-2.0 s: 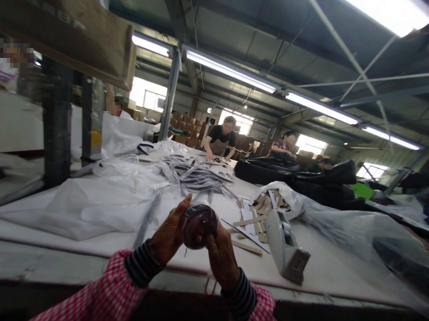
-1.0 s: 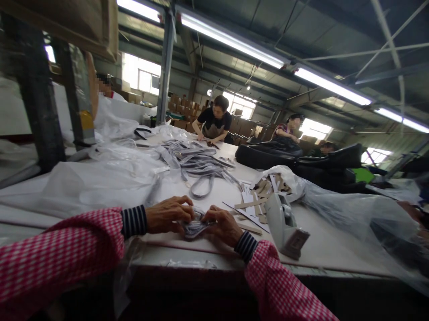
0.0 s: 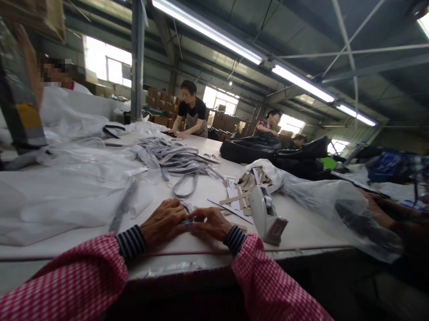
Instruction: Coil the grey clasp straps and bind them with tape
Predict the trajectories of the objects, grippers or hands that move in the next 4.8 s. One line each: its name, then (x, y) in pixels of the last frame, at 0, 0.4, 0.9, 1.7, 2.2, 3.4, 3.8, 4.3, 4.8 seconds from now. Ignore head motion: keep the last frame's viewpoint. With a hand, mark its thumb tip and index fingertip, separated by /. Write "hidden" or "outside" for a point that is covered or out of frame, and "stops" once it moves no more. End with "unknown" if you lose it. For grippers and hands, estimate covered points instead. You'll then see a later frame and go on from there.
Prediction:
grey clasp strap: (188, 215) (176, 197) (178, 204) (178, 207) (178, 207) (176, 202) (172, 198) stops
brown cardboard strip: (213, 216) (207, 213) (208, 208) (209, 211) (213, 207) (198, 221) (199, 218) (204, 216) (199, 216)
left hand: (190, 225)/(185, 226) (181, 192)/(179, 199) (179, 192)/(183, 196) (178, 194)/(183, 199) (177, 195)/(183, 199) (174, 191)/(180, 198) (172, 188)/(178, 192) (172, 188)/(176, 194) (169, 185)/(175, 192)
right hand: (193, 225)/(190, 218) (220, 219)/(219, 220) (220, 216)/(219, 220) (222, 214)/(221, 217) (224, 210)/(222, 213) (195, 213)/(194, 217) (198, 209)/(200, 215) (202, 209)/(206, 213) (196, 208)/(199, 212)

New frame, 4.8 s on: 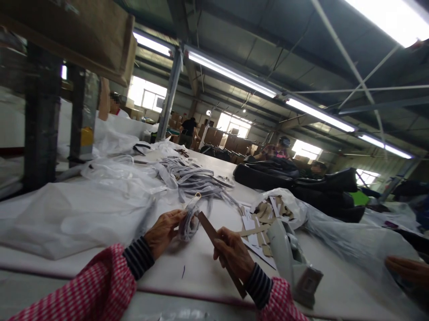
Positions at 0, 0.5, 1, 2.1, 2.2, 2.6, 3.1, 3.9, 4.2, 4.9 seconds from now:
grey clasp strap: (190, 223) (192, 224) (197, 225) (193, 223) (190, 222) (197, 234) (193, 241) (187, 242) (193, 241) (194, 243)
brown cardboard strip: (221, 252) (216, 259) (219, 260) (213, 263) (213, 260) (210, 283) (208, 266) (199, 230) (202, 230) (193, 238)
left hand: (191, 211)/(194, 218) (192, 215)/(195, 220) (198, 222)/(195, 230) (196, 219)/(196, 226) (195, 214)/(196, 224) (196, 240)/(192, 244) (193, 248)/(191, 249) (190, 257)/(192, 236) (193, 256)/(193, 252) (192, 248)/(188, 248)
right hand: (214, 240)/(217, 245) (209, 246)/(211, 253) (211, 235)/(214, 249) (212, 234)/(207, 231) (209, 242)/(210, 227) (200, 248)/(193, 253) (195, 255)/(196, 259) (189, 251)/(193, 247) (189, 248)/(195, 246) (195, 235)/(197, 240)

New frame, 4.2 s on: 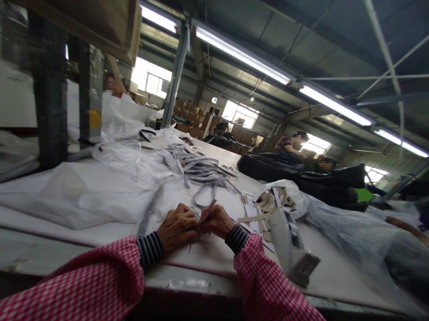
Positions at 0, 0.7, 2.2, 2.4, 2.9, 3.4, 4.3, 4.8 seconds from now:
brown cardboard strip: (206, 214) (198, 220) (198, 225) hidden hidden hidden hidden hidden
left hand: (198, 236)/(198, 232) (197, 229)/(193, 229) (198, 236)/(195, 235) (199, 236)/(196, 236) (196, 233)/(192, 234) (198, 237)/(193, 234) (197, 228)/(194, 229) (196, 223)/(193, 222)
right hand: (194, 229)/(200, 227) (201, 218)/(203, 223) (200, 228)/(199, 229) (200, 228)/(199, 231) (199, 247)/(195, 240) (205, 253)/(196, 236) (310, 247)/(310, 254) (322, 256)/(323, 262)

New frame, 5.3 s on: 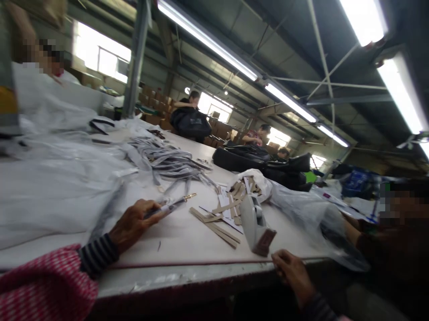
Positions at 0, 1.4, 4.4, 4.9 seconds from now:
grey clasp strap: (161, 210) (161, 207) hidden (172, 198)
grey clasp strap: hidden hidden (209, 235) (201, 212)
left hand: (166, 211)/(162, 214) (164, 211)/(161, 214) (180, 209)/(182, 210) (172, 149)/(167, 155)

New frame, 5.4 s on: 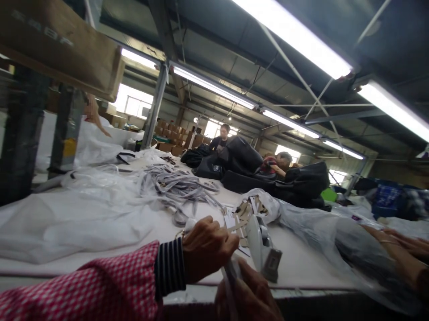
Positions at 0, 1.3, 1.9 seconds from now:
grey clasp strap: (229, 272) (237, 242) (226, 244)
left hand: (229, 242)/(224, 244) (226, 243)/(227, 258) (212, 239)/(206, 248)

